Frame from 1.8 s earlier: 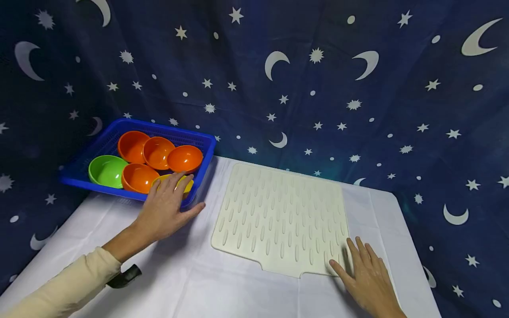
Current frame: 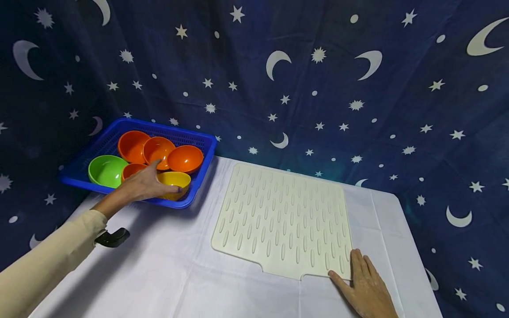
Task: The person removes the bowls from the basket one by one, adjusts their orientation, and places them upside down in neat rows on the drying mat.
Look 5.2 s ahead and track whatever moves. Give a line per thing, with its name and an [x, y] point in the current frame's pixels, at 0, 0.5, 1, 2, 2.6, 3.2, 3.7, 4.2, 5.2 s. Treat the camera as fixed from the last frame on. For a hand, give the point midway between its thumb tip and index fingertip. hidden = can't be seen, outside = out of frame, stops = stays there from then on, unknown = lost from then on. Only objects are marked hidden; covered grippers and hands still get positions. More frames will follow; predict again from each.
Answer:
yellow plastic bowl: [173, 185] [172, 178] [177, 171] [205, 171] [225, 186] [240, 196] [253, 203] [271, 208] [294, 208]
left hand: [171, 174] [169, 168] [175, 164] [203, 165] [225, 182] [240, 193] [254, 201] [272, 205] [296, 205]

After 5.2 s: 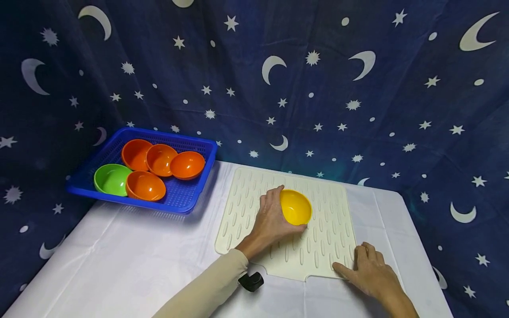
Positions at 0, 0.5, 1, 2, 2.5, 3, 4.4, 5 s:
yellow plastic bowl: [294, 208] [305, 208] [313, 209] [329, 191] [330, 188] [329, 196] stops
left hand: [296, 206] [308, 207] [314, 206] [322, 196] [324, 201] [325, 212] [325, 222] [319, 225]
right hand: [349, 258] [335, 219] [335, 214] [349, 199] [350, 201] [351, 208] [348, 210] [346, 232]

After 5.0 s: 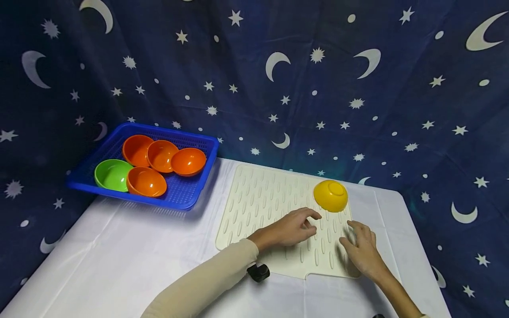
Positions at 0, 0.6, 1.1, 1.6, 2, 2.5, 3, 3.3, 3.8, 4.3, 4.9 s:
orange plastic bowl: [146, 182] [146, 182] [146, 182] [146, 182] [146, 182] [150, 182] [151, 181] [149, 185] [159, 181] [171, 175] [181, 175]
left hand: [320, 224] [283, 226] [234, 208] [188, 177] [156, 162] [147, 184] [147, 185] [149, 189] [162, 177] [170, 173] [181, 172]
right hand: [347, 231] [350, 258] stops

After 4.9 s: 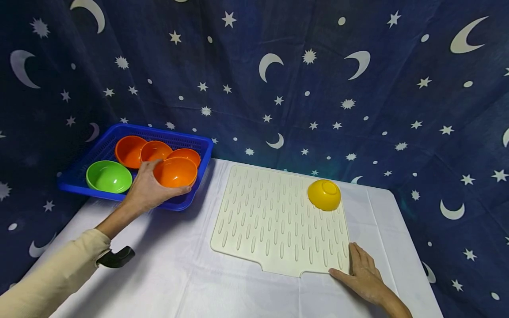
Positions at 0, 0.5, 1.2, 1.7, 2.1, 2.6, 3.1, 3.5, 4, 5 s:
orange plastic bowl: [175, 175] [182, 176] [198, 182] [217, 186] [228, 191] [242, 201] [259, 211] [278, 219] [293, 225] [325, 219]
left hand: [175, 172] [183, 174] [198, 180] [217, 184] [227, 190] [241, 200] [260, 210] [278, 219] [292, 226] [314, 228]
right hand: [344, 258] [344, 258] [344, 257] [343, 256] [343, 257] [343, 257] [337, 249] [310, 240] [312, 231] [349, 228]

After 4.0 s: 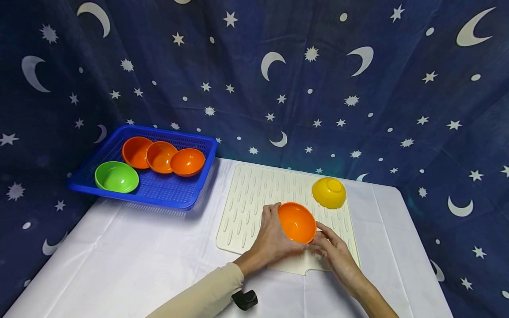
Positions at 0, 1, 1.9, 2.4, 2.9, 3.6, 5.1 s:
orange plastic bowl: [297, 223] [329, 217] [337, 231] stops
left hand: [296, 224] [318, 226] [328, 248] [328, 256] [329, 260] [313, 271] [218, 226]
right hand: [316, 228] [354, 226] [358, 243] [353, 245] [353, 245] [350, 256] [348, 260]

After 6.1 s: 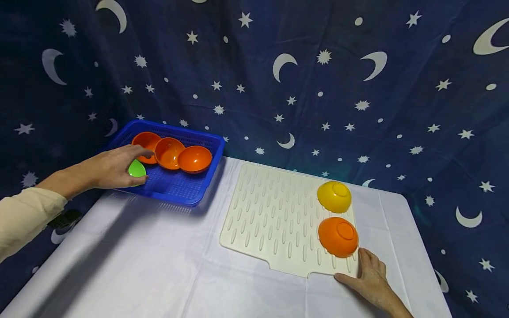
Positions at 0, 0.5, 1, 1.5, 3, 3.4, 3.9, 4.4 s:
green plastic bowl: [132, 170] [129, 170] [130, 171] [131, 171] [134, 166] [138, 165] [148, 164] [161, 163]
left hand: [151, 167] [132, 164] [124, 168] [123, 172] [131, 166] [134, 164] [145, 163] [159, 163]

